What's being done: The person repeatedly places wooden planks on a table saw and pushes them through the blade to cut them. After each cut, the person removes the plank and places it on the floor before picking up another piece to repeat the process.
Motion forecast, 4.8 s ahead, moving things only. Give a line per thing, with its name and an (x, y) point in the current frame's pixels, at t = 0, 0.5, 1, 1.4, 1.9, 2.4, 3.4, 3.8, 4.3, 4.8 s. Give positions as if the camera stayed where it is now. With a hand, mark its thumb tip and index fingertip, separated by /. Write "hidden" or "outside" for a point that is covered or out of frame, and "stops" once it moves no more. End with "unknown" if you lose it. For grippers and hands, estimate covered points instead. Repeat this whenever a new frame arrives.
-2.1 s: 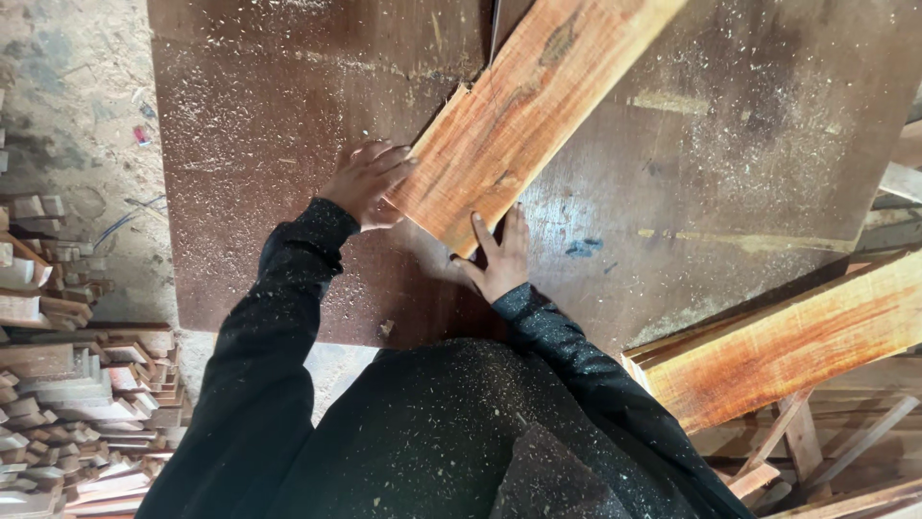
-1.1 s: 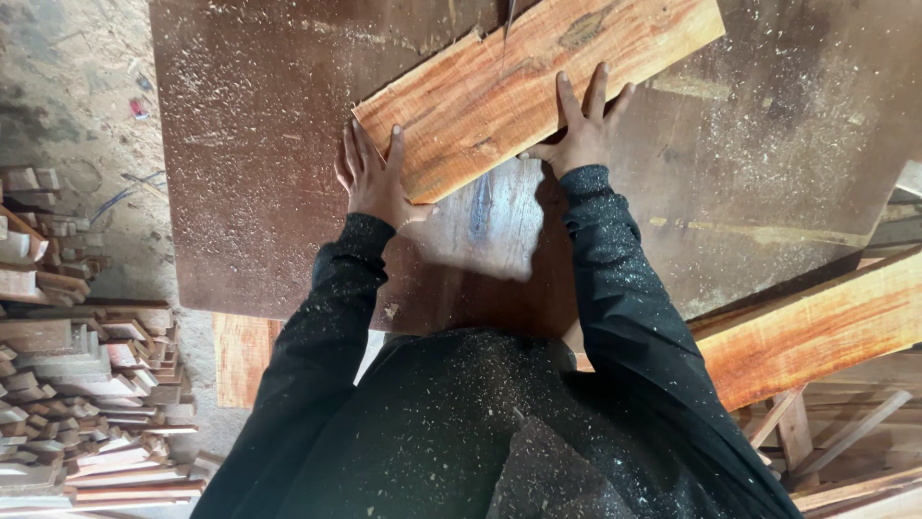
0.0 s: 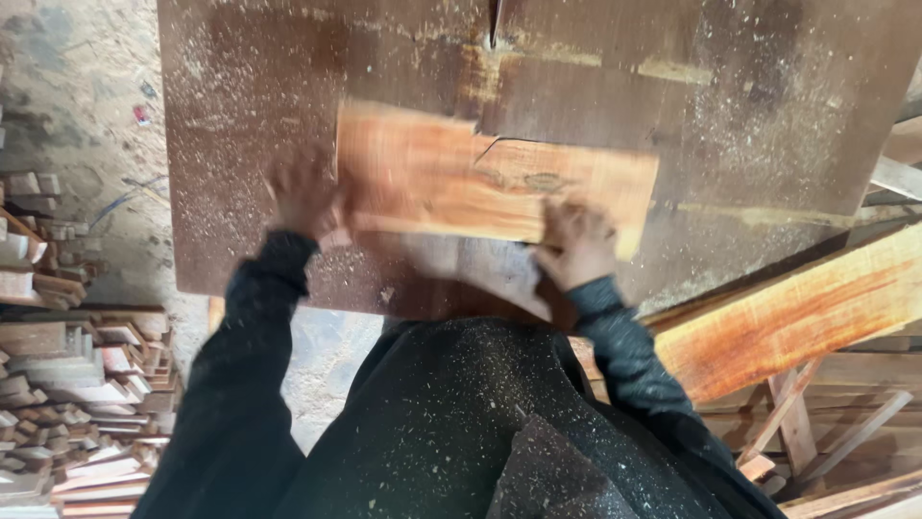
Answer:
orange wooden plank with a dark knot: (493, 180) (473, 164) (467, 109) (470, 82) (463, 114) (477, 76) (321, 156) (285, 43) (285, 21) (299, 38)
left hand: (339, 227)/(343, 169) (430, 215)/(460, 150) (432, 162)/(462, 92) (430, 134)/(463, 63) (428, 158)/(460, 90) (433, 125)/(465, 54) (368, 196)/(352, 111) (333, 109)/(370, 19) (335, 88)/outside (346, 105)/(365, 5)
right hand: (528, 251)/(555, 194) (552, 314)/(557, 236) (556, 257)/(563, 178) (551, 233)/(562, 153) (549, 258)/(552, 189) (566, 220)/(566, 153) (525, 219)/(546, 179) (531, 220)/(551, 189) (524, 215)/(547, 187) (524, 210)/(546, 181)

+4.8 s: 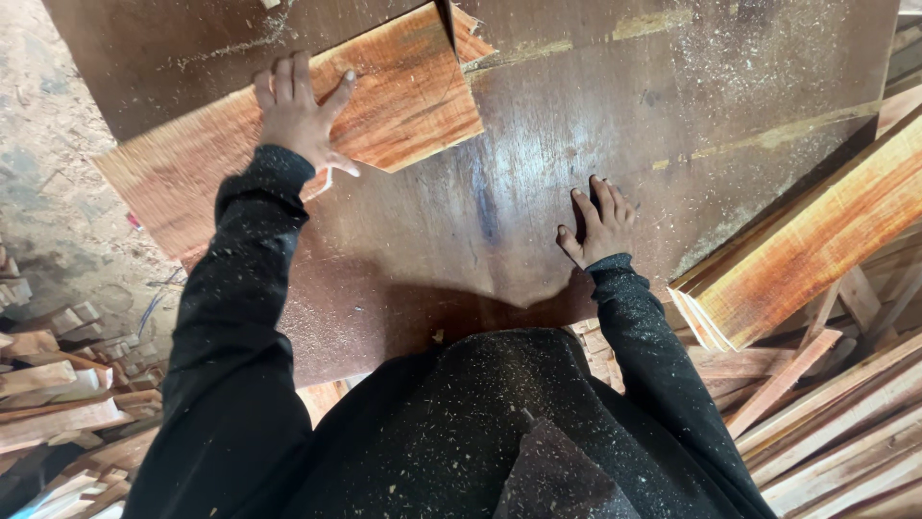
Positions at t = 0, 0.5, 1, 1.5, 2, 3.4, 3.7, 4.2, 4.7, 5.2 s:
orange wooden plank with a dark knot: (295, 130) (350, 163) (341, 128) (345, 124) (339, 106) (339, 145) (346, 163) (374, 172) (388, 172) (369, 136)
left hand: (358, 177)/(349, 74) (400, 198)/(373, 110) (394, 163)/(362, 74) (393, 157)/(364, 73) (390, 141)/(359, 54) (387, 177)/(368, 96) (402, 188)/(379, 110) (428, 186)/(392, 116) (441, 186)/(400, 122) (427, 147)/(384, 72)

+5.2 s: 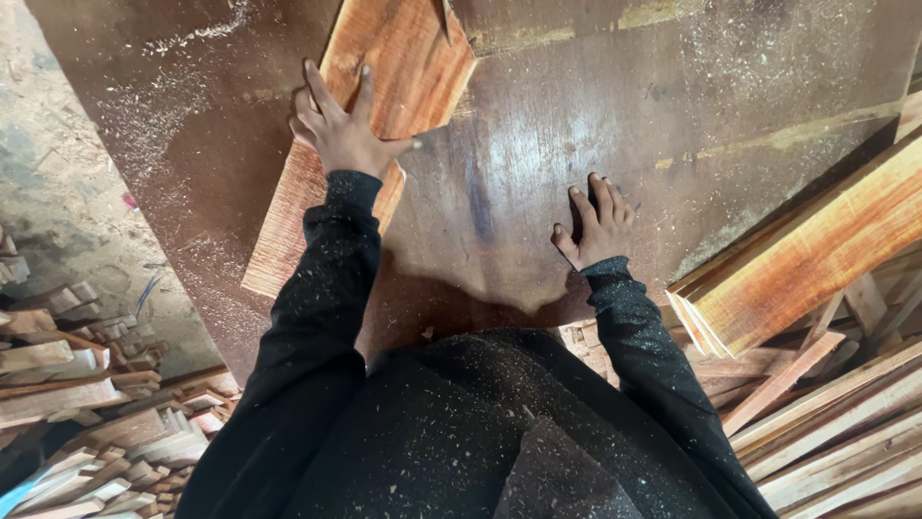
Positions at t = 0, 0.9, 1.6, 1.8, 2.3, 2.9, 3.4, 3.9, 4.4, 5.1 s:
orange wooden plank with a dark knot: (353, 133) (346, 79) (382, 159) (386, 153) (403, 142) (396, 105) (392, 85) (399, 90) (417, 124) (423, 126)
left hand: (415, 144)/(369, 63) (403, 82)/outside (439, 167)/(394, 96) (442, 160)/(395, 93) (453, 142)/(393, 76) (445, 88)/(381, 20) (441, 69)/(377, 1) (439, 72)/(373, 9) (456, 112)/(398, 53) (459, 112)/(403, 56)

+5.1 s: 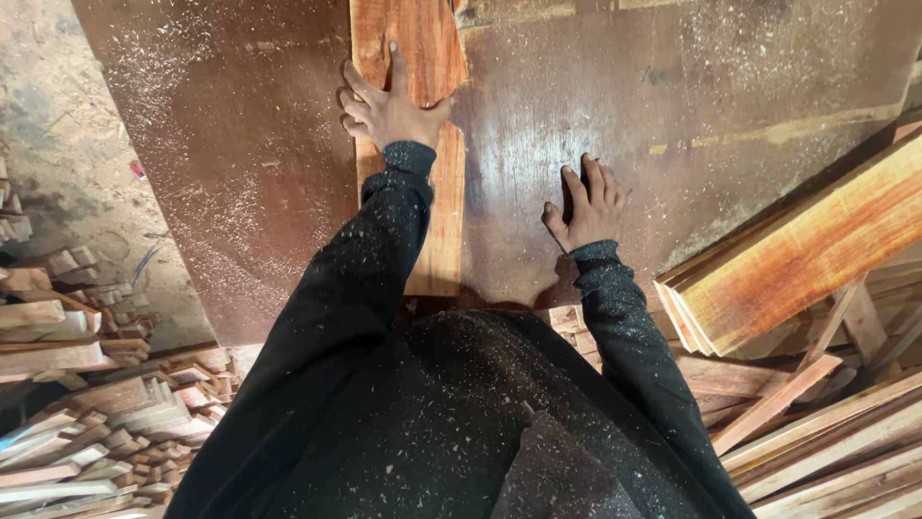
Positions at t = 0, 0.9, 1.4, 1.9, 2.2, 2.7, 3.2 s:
orange wooden plank with a dark knot: (411, 115) (436, 84) (435, 90) (440, 111) (442, 105) (438, 97) (443, 77)
left hand: (448, 103)/(392, 43) (438, 55)/(414, 13) (433, 64)/(403, 21) (442, 89)/(413, 50) (440, 80)/(409, 43) (436, 64)/(399, 31) (434, 53)/(399, 21)
right hand: (550, 201)/(570, 165) (474, 268)/(474, 205) (484, 267)/(480, 208) (500, 282)/(496, 229) (516, 270)/(507, 216) (526, 249)/(518, 200) (535, 234)/(523, 185)

